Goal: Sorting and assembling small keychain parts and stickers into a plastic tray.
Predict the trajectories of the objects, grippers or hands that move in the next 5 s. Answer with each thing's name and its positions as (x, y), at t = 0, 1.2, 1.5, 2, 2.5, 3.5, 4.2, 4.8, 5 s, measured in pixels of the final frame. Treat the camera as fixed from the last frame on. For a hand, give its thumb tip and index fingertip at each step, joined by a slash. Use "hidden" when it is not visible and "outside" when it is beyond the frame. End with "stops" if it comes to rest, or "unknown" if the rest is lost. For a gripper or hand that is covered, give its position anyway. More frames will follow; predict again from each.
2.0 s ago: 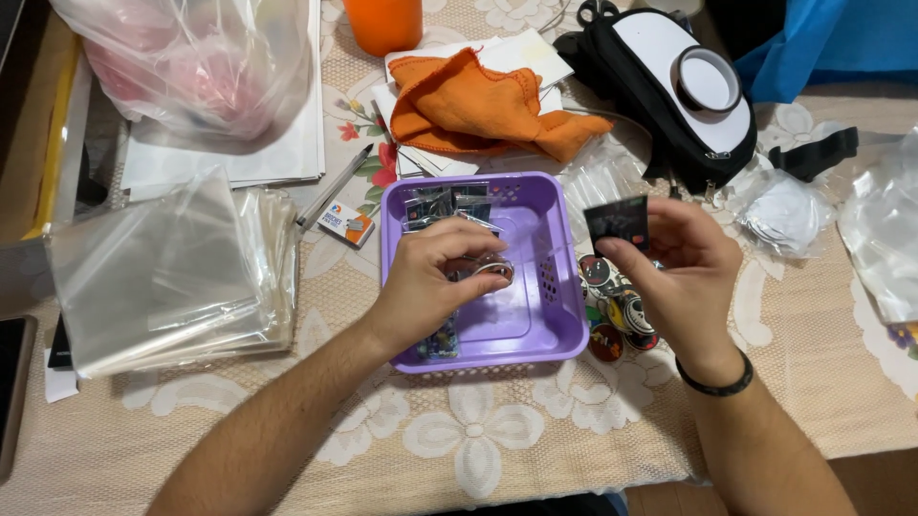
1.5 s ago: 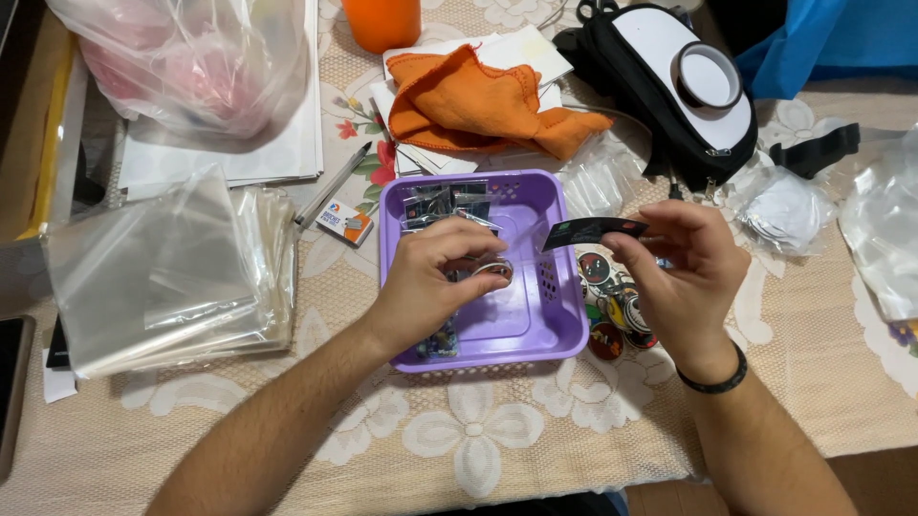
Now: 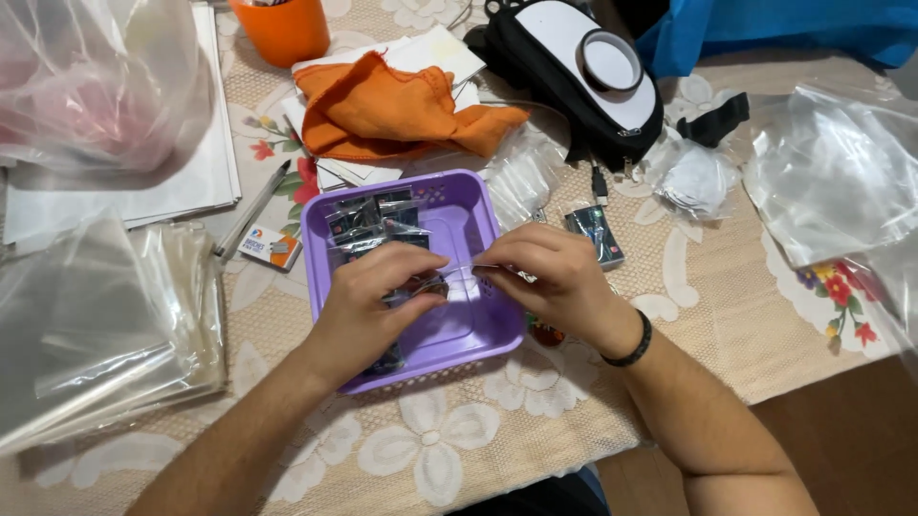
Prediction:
black printed card: (495, 268) (475, 262) (449, 269) (434, 271) (435, 277) (397, 269) (412, 280) (407, 277) (402, 278)
small clear bag with orange round keychain: (433, 284) (434, 280) (433, 281) (434, 284) (442, 284) (406, 281) (420, 295) (417, 297) (412, 298)
left hand: (446, 295)/(449, 262) (446, 304)/(449, 253) (445, 298)/(457, 259) (444, 297)/(458, 257) (452, 301)/(453, 252) (393, 246)/(355, 238) (415, 279)/(412, 276) (390, 357)/(370, 298) (388, 353)/(371, 298)
right hand: (479, 261)/(474, 261) (482, 262)/(482, 251) (479, 266)/(475, 263) (469, 266)/(462, 262) (462, 287)/(466, 262) (426, 259)/(419, 241) (442, 266)/(436, 258) (435, 265)/(432, 261) (427, 266)/(425, 261)

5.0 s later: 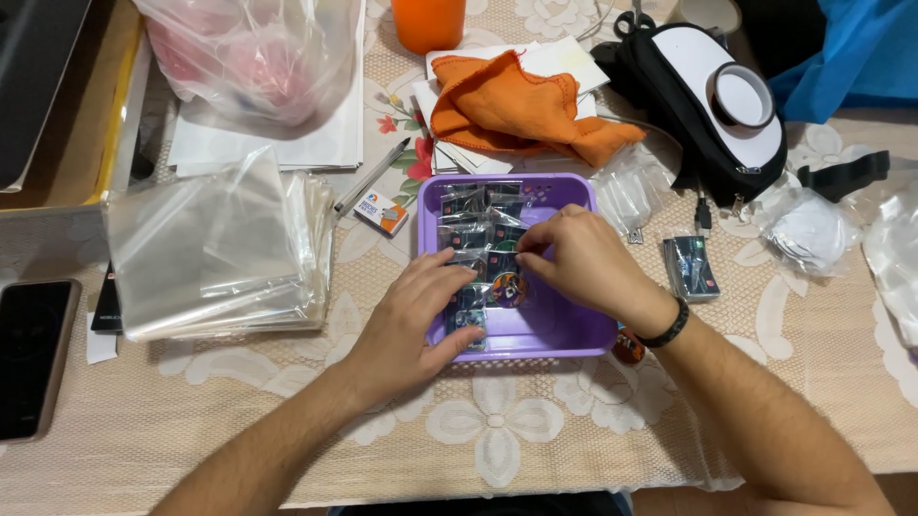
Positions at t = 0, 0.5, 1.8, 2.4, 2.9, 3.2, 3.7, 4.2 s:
small clear plastic bag: hidden hidden (642, 193) (628, 257) (562, 258) (554, 261) (545, 271) (543, 267)
left hand: (484, 330)/(477, 277) (473, 325)/(476, 279) (472, 329)/(476, 282) (616, 257)/(603, 242) (573, 237)/(579, 225) (567, 231)/(578, 224) (554, 241)/(566, 231) (550, 238)/(561, 231)
right hand: (525, 260)/(523, 254) (633, 193)/(639, 179) (682, 176)/(673, 167) (643, 227)/(629, 221) (658, 178)/(655, 174) (639, 189)/(657, 164) (722, 192)/(705, 211) (649, 231)/(647, 221)

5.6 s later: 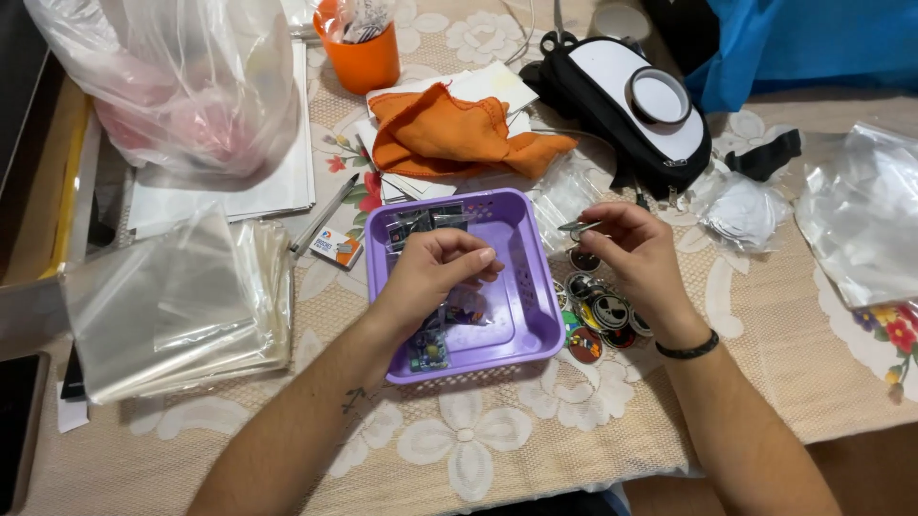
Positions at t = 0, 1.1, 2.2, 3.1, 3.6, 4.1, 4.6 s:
small clear plastic bag: (485, 284) (494, 276) (518, 284) (520, 282) (520, 279) (523, 283) (525, 297)
yellowish round keychain: (579, 226) (556, 244) (558, 289) (534, 283) (521, 276) (513, 289) (522, 302)
left hand: (494, 256)/(498, 251) (500, 254)/(504, 249) (518, 284)/(518, 283) (518, 284)/(521, 273) (514, 282)/(513, 267) (518, 285)/(519, 258) (519, 300)/(524, 266)
right hand: (579, 236)/(585, 213) (569, 241)/(573, 232) (572, 293)/(579, 286) (516, 319)/(530, 263) (536, 285)/(538, 267) (543, 278)/(544, 270) (552, 276)/(552, 268)

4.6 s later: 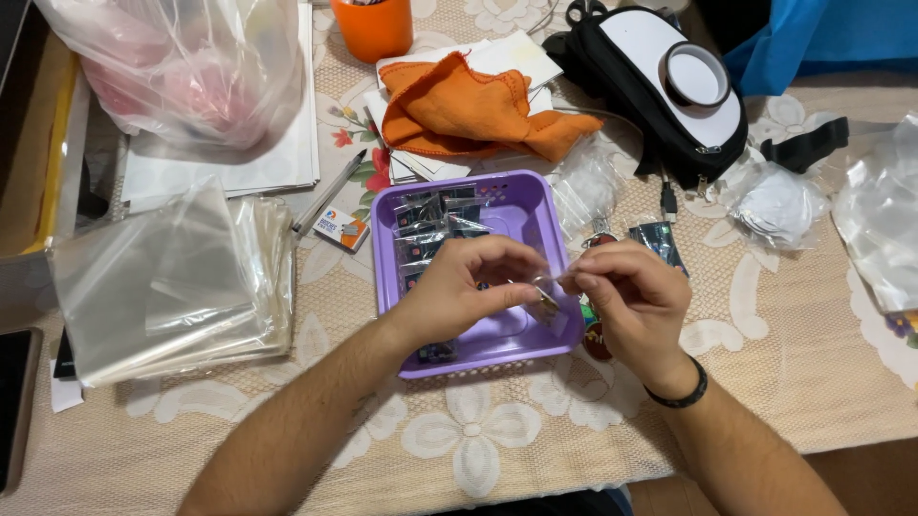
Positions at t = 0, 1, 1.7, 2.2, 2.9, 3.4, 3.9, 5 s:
small clear plastic bag: (546, 294) (488, 273) (487, 281) (487, 287) (493, 299) (490, 296) hidden (504, 233)
yellowish round keychain: (542, 300) (488, 276) (486, 283) (485, 288) (489, 301) (486, 298) hidden hidden
clear packet of black cards: (656, 244) (657, 255) (543, 288) (544, 271) (552, 299) (553, 289) (532, 267) (641, 251)
black printed card: hidden hidden hidden hidden hidden (697, 179) (536, 316) (555, 190)
left hand: (539, 297)/(546, 259) (499, 248)/(495, 234) (526, 264)/(540, 223) (539, 316)/(550, 262) (540, 338)/(559, 302) (538, 336)/(558, 292) (531, 309)/(547, 278) (504, 239)/(505, 227)
right hand: (577, 272)/(577, 263) (640, 227)/(643, 208) (558, 248)/(565, 232) (571, 235)/(550, 231) (570, 281)/(553, 271) (697, 180)/(698, 170) (560, 293)/(557, 285) (598, 183)/(620, 185)

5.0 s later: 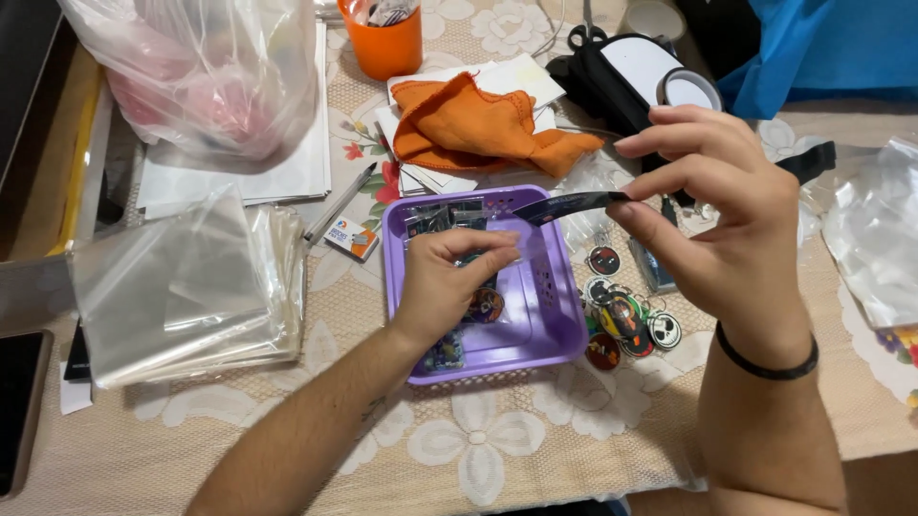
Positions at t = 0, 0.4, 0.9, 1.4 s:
black printed card: (569, 206) (553, 210) (537, 217) (540, 218)
right hand: (611, 201)/(632, 203) (593, 210)/(611, 211) (579, 217)/(597, 222) (574, 216)/(597, 222)

